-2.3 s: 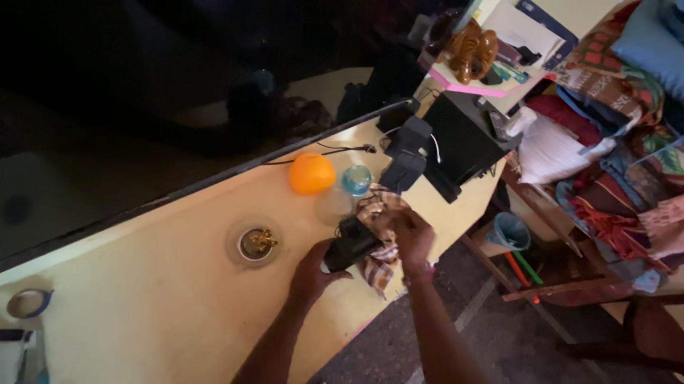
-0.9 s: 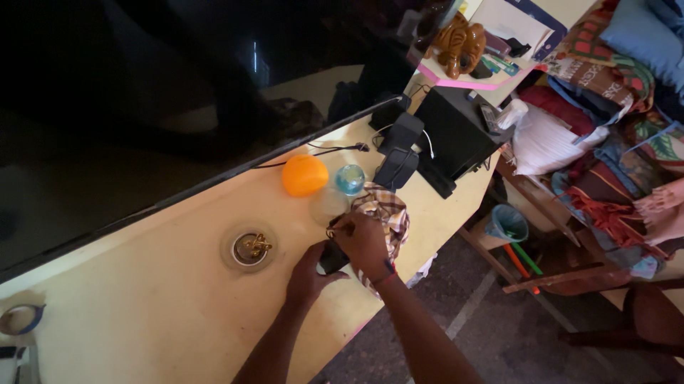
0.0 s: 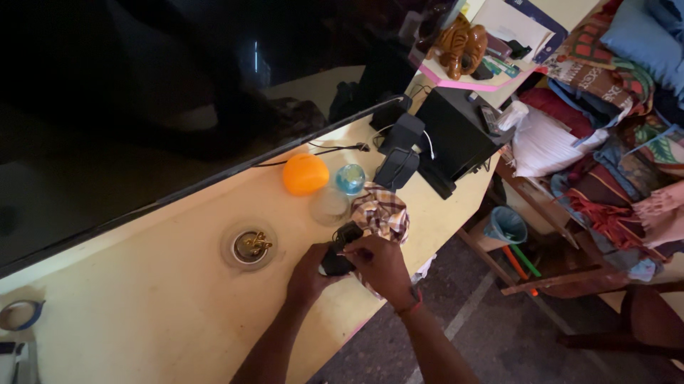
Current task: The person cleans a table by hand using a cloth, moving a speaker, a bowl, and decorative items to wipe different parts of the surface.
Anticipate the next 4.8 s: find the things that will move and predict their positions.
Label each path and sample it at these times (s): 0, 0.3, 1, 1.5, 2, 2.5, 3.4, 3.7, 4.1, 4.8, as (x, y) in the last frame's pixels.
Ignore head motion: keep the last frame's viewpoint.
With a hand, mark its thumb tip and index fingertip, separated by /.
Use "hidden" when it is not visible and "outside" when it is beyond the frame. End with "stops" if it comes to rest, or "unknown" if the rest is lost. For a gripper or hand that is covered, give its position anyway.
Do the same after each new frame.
right hand: (352, 256)/(350, 247) (350, 252)/(354, 248) (347, 251)/(345, 245) (352, 257)/(350, 253) (334, 222)/(335, 221) (419, 224)/(414, 211) (368, 234)/(365, 226) (368, 227)/(361, 217) (359, 240)/(350, 236) (357, 237)/(349, 231)

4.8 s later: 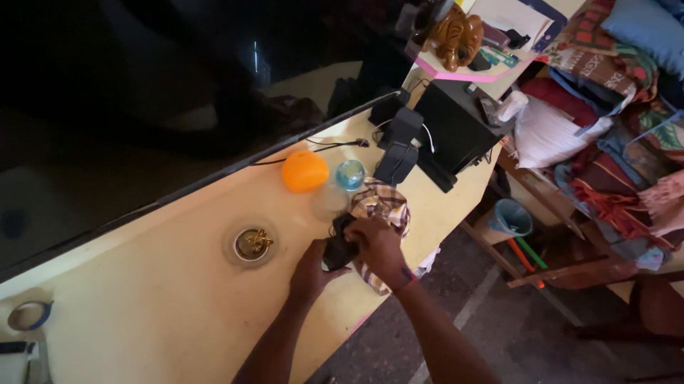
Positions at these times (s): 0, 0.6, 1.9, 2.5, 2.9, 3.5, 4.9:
black speaker: (340, 243) (346, 241) (348, 195) (351, 204) (378, 203) (363, 222) (350, 222)
checked cloth: (383, 212) (383, 212) (391, 224) (414, 208) (398, 235) (423, 184) (387, 212)
left hand: (348, 271)/(330, 244) (349, 272)/(332, 243) (347, 233)/(341, 213) (329, 201)/(337, 187) (336, 230)/(317, 186) (372, 248)/(358, 208) (347, 235)/(340, 220)
right hand: (359, 234)/(351, 229) (384, 239)/(375, 225) (380, 215)/(381, 198) (404, 210)/(388, 190) (422, 195)/(413, 183) (408, 183)/(399, 175) (377, 220)/(357, 218)

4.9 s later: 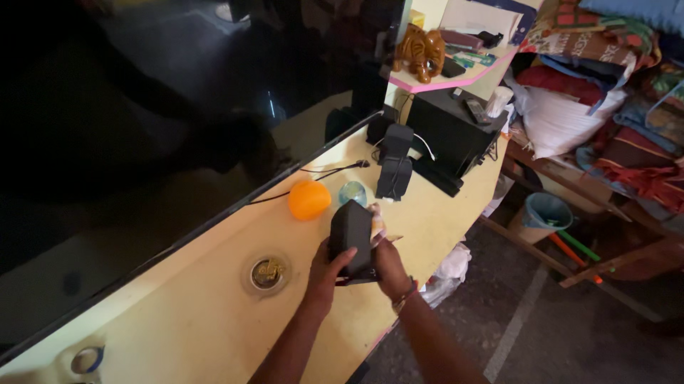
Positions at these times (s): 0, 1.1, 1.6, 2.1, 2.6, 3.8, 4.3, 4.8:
black speaker: (352, 241) (319, 249) (330, 250) (326, 256) (321, 249) (326, 244) (314, 235) (293, 236)
checked cloth: (377, 226) (378, 249) (373, 245) (374, 246) (377, 249) (380, 244) (385, 238) (364, 239)
left hand: (348, 255)/(342, 241) (298, 254)/(320, 243) (337, 258)/(331, 252) (323, 249)/(333, 249) (317, 246)/(330, 242) (335, 259)/(315, 236) (323, 247)/(320, 237) (319, 252)/(277, 237)
right hand: (378, 235)/(360, 235) (352, 265)/(346, 252) (357, 263)/(357, 244) (372, 281)/(362, 252) (369, 270)/(368, 248) (378, 235)/(364, 234) (357, 262)/(360, 243) (370, 245)/(394, 211)

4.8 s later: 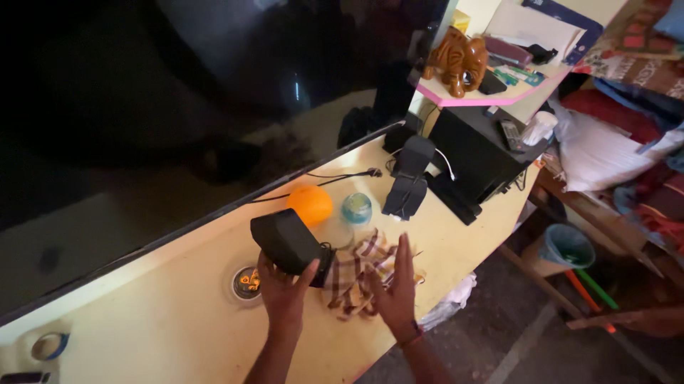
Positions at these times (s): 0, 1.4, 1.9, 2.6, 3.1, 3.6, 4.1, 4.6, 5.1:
black speaker: (290, 245) (560, 141) (611, 72) outside outside outside outside outside outside
left hand: (314, 268)/(273, 244) (511, 178)/(498, 149) (475, 119)/(465, 97) outside outside outside outside outside outside
right hand: (371, 270)/(404, 238) (538, 161)/(533, 144) (583, 101)/(583, 81) outside outside outside outside outside outside

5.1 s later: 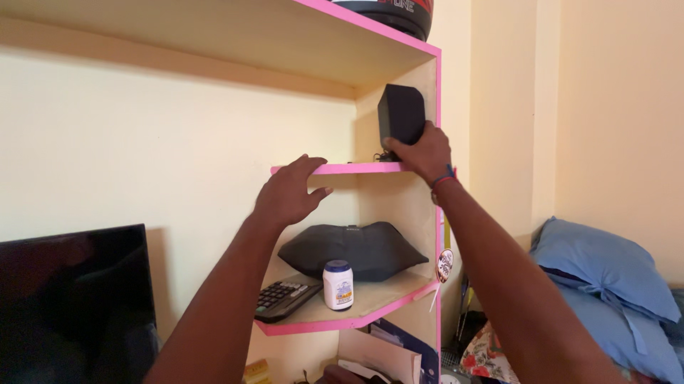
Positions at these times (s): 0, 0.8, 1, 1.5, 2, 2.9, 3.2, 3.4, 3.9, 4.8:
black speaker: (402, 121) (404, 122) (399, 124) (406, 121) (409, 120) (404, 124) (404, 140) (404, 140) (404, 140) hidden
left hand: (328, 191)/(322, 163) (331, 192)/(323, 163) (334, 192)/(328, 165) (332, 190)/(326, 164) (330, 193)/(325, 166) (323, 209)/(318, 156) (283, 241)/(292, 206) (270, 276)/(271, 270) outside outside
right hand: (387, 143)/(417, 137) (395, 142)/(418, 135) (386, 146)/(414, 144) (401, 142)/(415, 146) (401, 138)/(422, 141) (390, 153)/(433, 136) (406, 175)/(438, 152) (375, 224)/(391, 198) (365, 374)/(342, 350) outside

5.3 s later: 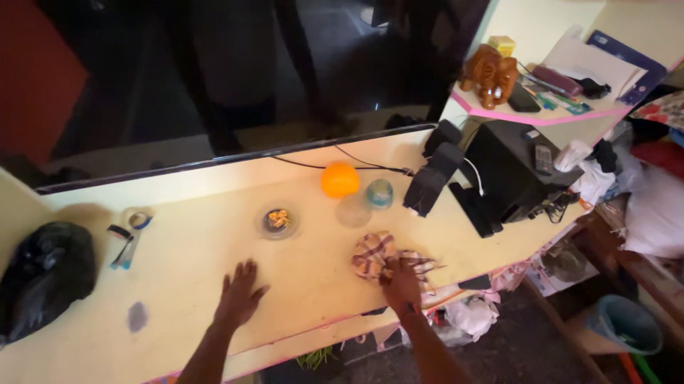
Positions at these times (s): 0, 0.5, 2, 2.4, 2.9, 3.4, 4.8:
checked cloth: (388, 263) (359, 270) (408, 231) (406, 236) stops
blue glass globe ornament: (378, 194) (378, 194) (378, 194) (378, 194) (378, 194) (378, 194) (370, 182)
left hand: (268, 290)/(253, 264) (267, 292)/(256, 263) (387, 208)/(392, 174) (379, 215)/(386, 175) (383, 211)/(390, 175) (386, 208)/(391, 174) (372, 200)/(372, 163)
right hand: (384, 278)/(388, 264) (357, 295)/(350, 290) (398, 244)/(401, 241) (400, 247)/(405, 245) stops

